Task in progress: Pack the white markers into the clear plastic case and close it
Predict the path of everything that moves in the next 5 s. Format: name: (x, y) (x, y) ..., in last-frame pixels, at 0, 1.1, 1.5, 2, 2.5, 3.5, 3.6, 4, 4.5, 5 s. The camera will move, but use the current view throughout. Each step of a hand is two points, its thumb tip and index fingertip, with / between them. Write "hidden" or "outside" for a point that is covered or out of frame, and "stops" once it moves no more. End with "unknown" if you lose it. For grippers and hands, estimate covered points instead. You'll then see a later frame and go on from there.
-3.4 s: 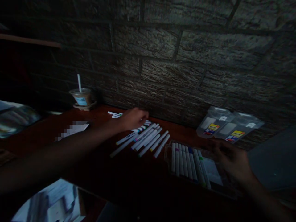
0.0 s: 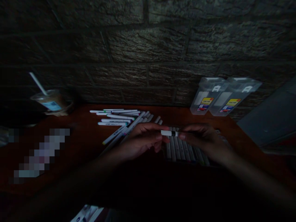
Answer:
white marker with black band: (178, 134) (180, 130) (179, 132) (178, 135) (177, 143) (169, 131) (168, 130) (169, 126) (174, 131) (178, 141)
left hand: (162, 137)/(168, 130) (164, 136)/(167, 129) (164, 132)/(166, 132) (166, 137)/(165, 135) (169, 143)/(172, 143) (156, 124)/(160, 127) (154, 122)/(158, 126) (152, 120)/(157, 121) (162, 131)/(164, 130) (170, 144)/(171, 141)
right hand: (178, 136)/(177, 139) (183, 128)/(183, 131) (180, 131)/(181, 131) (176, 136)/(177, 135) (170, 147)/(174, 144) (177, 133)/(177, 132) (179, 131)/(177, 130) (181, 127)/(179, 123) (177, 134)/(176, 130) (173, 144)/(176, 143)

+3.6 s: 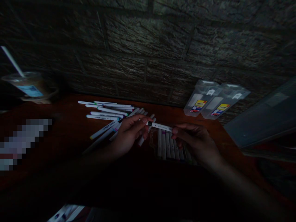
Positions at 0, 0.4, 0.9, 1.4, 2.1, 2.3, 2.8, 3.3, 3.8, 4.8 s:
white marker with black band: (162, 127) (163, 123) (167, 129) (170, 139) (167, 127) (165, 125) (165, 122) (169, 127) (167, 139) (165, 131)
left hand: (149, 119)/(152, 122) (146, 116)/(151, 118) (155, 128)/(157, 127) (162, 142)/(164, 139) (154, 123)/(156, 125) (151, 120)/(154, 120) (147, 117)/(152, 117) (155, 127)/(159, 125) (162, 141)/(158, 142) (154, 124)/(156, 128)
right hand: (172, 129)/(171, 128) (175, 126)/(174, 122) (170, 132)/(170, 128) (165, 142)/(168, 140) (171, 132)/(173, 129) (174, 129)/(176, 128) (180, 122)/(178, 124) (173, 128)/(173, 126) (166, 141)/(167, 139) (169, 135)/(168, 131)

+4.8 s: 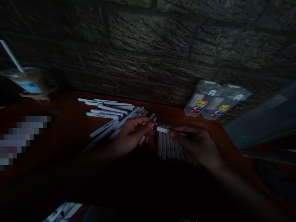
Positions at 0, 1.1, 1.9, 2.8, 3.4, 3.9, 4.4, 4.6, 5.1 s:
white marker with black band: (166, 131) (166, 128) (170, 138) (167, 124) (169, 121) (172, 130) (169, 139) (168, 139) (163, 128)
left hand: (155, 123)/(157, 127) (154, 123)/(156, 124) (161, 141)/(166, 137) (152, 120)/(153, 119) (149, 119)/(156, 117) (158, 130)/(161, 127) (163, 141)/(165, 139) (163, 140)/(165, 139) (151, 121)/(153, 123)
right hand: (170, 134)/(168, 131) (173, 128)/(172, 130) (165, 140)/(169, 137) (175, 127)/(175, 127) (184, 119)/(181, 120) (173, 131)/(174, 128) (165, 142)/(168, 140) (165, 141)/(166, 140) (172, 132)/(171, 127)

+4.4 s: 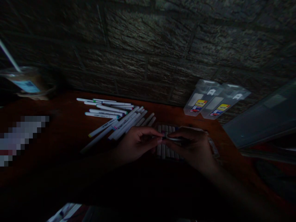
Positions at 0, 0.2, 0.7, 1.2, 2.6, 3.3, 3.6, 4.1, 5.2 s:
white marker with black band: (168, 138) (167, 138) (162, 128) (162, 124) (166, 137) (157, 123) (155, 126) (162, 143) (161, 145)
left hand: (162, 141)/(164, 139) (162, 139)/(164, 138) (150, 121)/(152, 123) (148, 120)/(151, 119) (160, 136)/(163, 135) (142, 109)/(146, 112) (148, 114)/(149, 105) (162, 149)/(170, 137) (166, 137)/(166, 143)
right hand: (164, 141)/(167, 140) (164, 140)/(166, 139) (171, 132)/(170, 127) (175, 126)/(173, 126) (165, 138)/(167, 143) (169, 132)/(162, 127) (165, 142)/(157, 136) (168, 138)/(161, 136) (171, 132)/(166, 138)

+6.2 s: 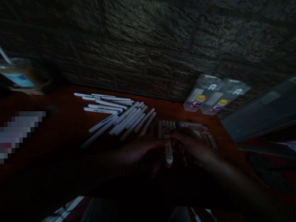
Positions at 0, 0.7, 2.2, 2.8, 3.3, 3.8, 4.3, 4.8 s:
white marker with black band: (168, 147) (179, 142) (198, 143) (197, 143) stops
left hand: (173, 139)/(170, 157) (175, 142)/(175, 156) (202, 173)/(204, 159) (202, 173)/(206, 163) (201, 164)/(197, 163) (200, 137)/(199, 133) (98, 93)/(98, 90) unknown
right hand: (164, 130)/(170, 145) (176, 123)/(172, 117) (191, 129)/(187, 126) (191, 130)/(188, 130) (193, 128)/(188, 127) (201, 121)/(197, 121) stops

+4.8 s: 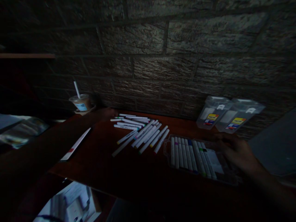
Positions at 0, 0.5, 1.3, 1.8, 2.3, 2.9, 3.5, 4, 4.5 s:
right hand: (216, 140)/(213, 139) (218, 137)/(213, 137) (185, 138)/(185, 139) (192, 130)/(190, 137) (192, 130)/(191, 138) (194, 131)/(192, 136) (193, 132)/(192, 136) (193, 132)/(191, 138) (191, 133)/(191, 139)

